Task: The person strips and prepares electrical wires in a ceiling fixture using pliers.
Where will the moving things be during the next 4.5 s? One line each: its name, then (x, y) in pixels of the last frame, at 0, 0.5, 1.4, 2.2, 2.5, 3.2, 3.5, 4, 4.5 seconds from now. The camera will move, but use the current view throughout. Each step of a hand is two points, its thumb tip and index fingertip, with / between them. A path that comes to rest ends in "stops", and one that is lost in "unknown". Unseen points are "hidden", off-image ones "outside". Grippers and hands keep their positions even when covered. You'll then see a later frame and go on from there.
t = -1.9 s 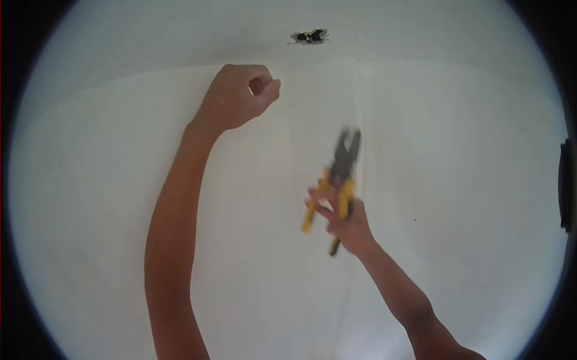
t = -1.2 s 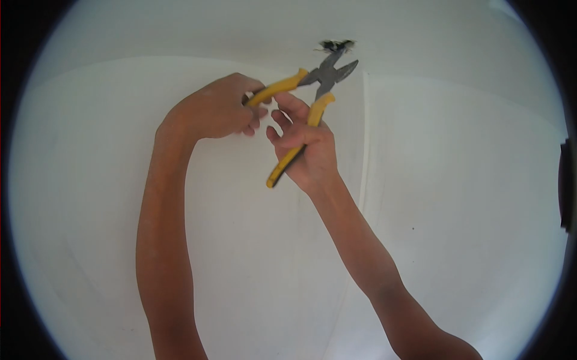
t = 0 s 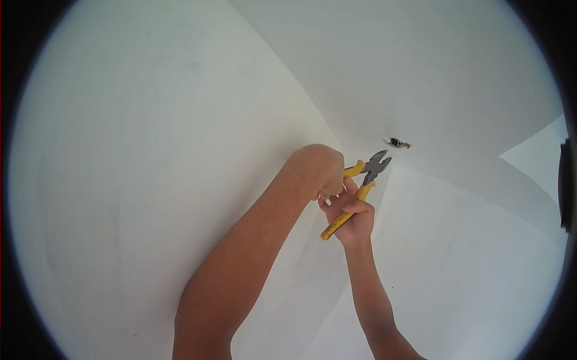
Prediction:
yellow-handled pliers: (364, 178) (386, 182) (368, 171) (370, 164) (368, 165) (363, 175) (358, 177) (348, 304) (345, 317)
left hand: (318, 190)/(314, 192) (344, 178)/(328, 174) (322, 201)/(334, 150) (320, 185)/(345, 137) (324, 184)/(343, 140) (334, 233)/(345, 176) (331, 207)/(346, 183) (373, 137)/(376, 127) (372, 91)/(372, 92)
right hand: (349, 209)/(342, 177) (369, 214)/(360, 172) (347, 181)/(352, 149) (362, 161)/(344, 155) (369, 165)/(346, 152) (375, 178)/(347, 170) (378, 185)/(356, 207) (342, 306)/(329, 317) (339, 317)/(326, 327)

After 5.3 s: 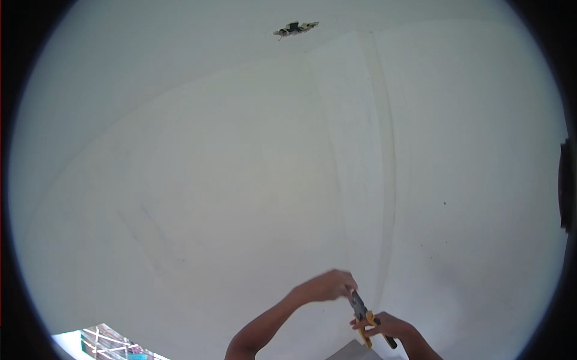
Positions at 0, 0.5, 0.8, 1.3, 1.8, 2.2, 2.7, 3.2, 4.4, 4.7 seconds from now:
yellow-handled pliers: (365, 317) (308, 95) (291, 69) (302, 65) (309, 61) (296, 64) (289, 57) (296, 59) (282, 55) (284, 53)
left hand: (350, 295)/(353, 289) (280, 155)/(270, 107) (255, 114)/(257, 91) (275, 97)/(270, 90) (281, 109)/(279, 96) (265, 84)/(252, 67) (230, 82)/(233, 78) (233, 84)/(234, 80) (249, 81)/(231, 77) (256, 110)/(230, 83)
right hand: (364, 335)/(354, 329) (289, 134)/(279, 98) (277, 107)/(264, 76) (287, 78)/(282, 73) (301, 85)/(301, 86) (282, 79)/(271, 73) (282, 65)/(261, 52) (288, 65)/(273, 66) (289, 53)/(250, 53) (292, 55)/(250, 48)

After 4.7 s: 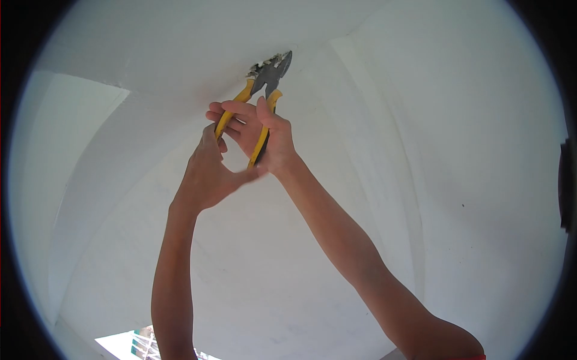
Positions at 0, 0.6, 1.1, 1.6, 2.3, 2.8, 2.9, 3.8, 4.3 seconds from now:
yellow-handled pliers: (261, 94) (258, 93) (258, 102) (259, 98) (298, 112) (357, 267) (366, 303) (406, 345) (391, 332)
left hand: (252, 156)/(223, 135) (249, 161)/(214, 125) (269, 178)/(228, 150) (257, 172)/(224, 134) (331, 183)/(289, 171) (319, 127)/(292, 100) (319, 95)/(289, 74) (296, 64)/(298, 62) (364, 184)/(364, 180)
right hand: (267, 95)/(225, 102) (255, 92)/(219, 101) (254, 108)/(229, 124) (251, 99)/(225, 112) (301, 109)/(296, 133) (351, 277)/(350, 284) (359, 309)/(360, 316) (394, 356)/(398, 350) (391, 335)/(392, 337)

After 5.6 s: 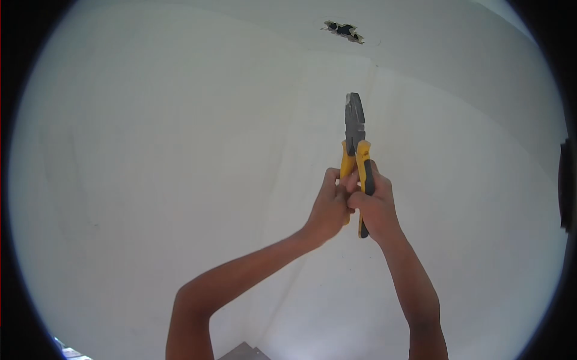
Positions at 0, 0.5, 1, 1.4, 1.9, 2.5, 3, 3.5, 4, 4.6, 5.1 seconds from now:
yellow-handled pliers: (355, 151) (357, 82) (362, 65) (363, 70) (365, 74) (360, 85) (364, 80) (373, 79) (370, 71) stops
left hand: (349, 177)/(349, 179) (354, 84)/(346, 93) (365, 75)/(367, 88) (366, 72)/(374, 90) (363, 74)/(374, 89) (354, 85)/(364, 93) (359, 73)/(369, 89) (365, 76)/(372, 84) (368, 65)/(378, 69) (377, 58)/(393, 63) (372, 53)/(388, 65)
right hand: (352, 198)/(348, 189) (379, 126)/(379, 97) (386, 102)/(387, 80) (390, 114)/(405, 93) (389, 126)/(407, 91) (387, 151)/(405, 111) (402, 86)/(385, 121) (407, 108)/(424, 102) (416, 89)/(426, 84) (405, 131)/(417, 105) (401, 126)/(414, 97)

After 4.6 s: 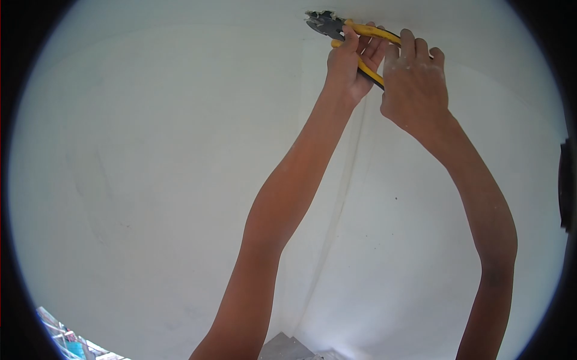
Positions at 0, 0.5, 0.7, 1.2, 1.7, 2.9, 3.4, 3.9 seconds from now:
yellow-handled pliers: (345, 35) (342, 35) (334, 55) (334, 69) (307, 107) (295, 102) stops
left hand: (347, 23)/(366, 25) (339, 19)/(358, 26) (331, 32)/(346, 49) (339, 39)/(344, 50) (314, 62)/(319, 88) (294, 86)/(312, 82) (301, 87)/(312, 84) (308, 89)/(309, 84)
right hand: (393, 85)/(396, 57) (389, 81)/(391, 50) (357, 98)/(372, 73) (353, 84)/(364, 108) (335, 123)/(298, 128) (326, 125)/(348, 95) (338, 142)/(340, 94) (339, 139)/(343, 102)

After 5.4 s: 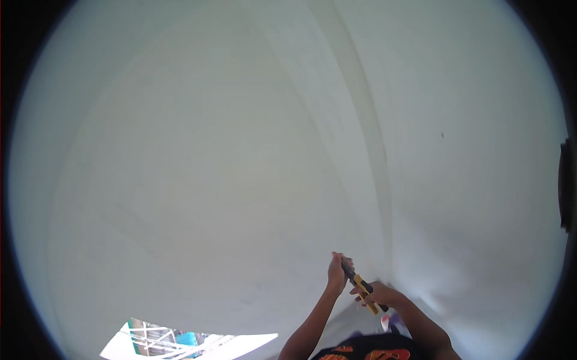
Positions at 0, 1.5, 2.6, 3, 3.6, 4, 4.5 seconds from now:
yellow-handled pliers: (358, 283) (384, 284) (360, 292) (359, 297) (366, 311) (375, 309) hidden
left hand: (334, 249)/(345, 256) (198, 179)/(197, 175) (339, 289)/(341, 282) (336, 290)/(339, 290) (342, 323)/(342, 317) (357, 332)/(370, 335) unknown
right hand: (362, 296)/(353, 290) (394, 306)/(384, 303) (386, 310)/(374, 308) (379, 312)/(377, 313) (378, 321)/(376, 321) (384, 314)/(370, 309) unknown

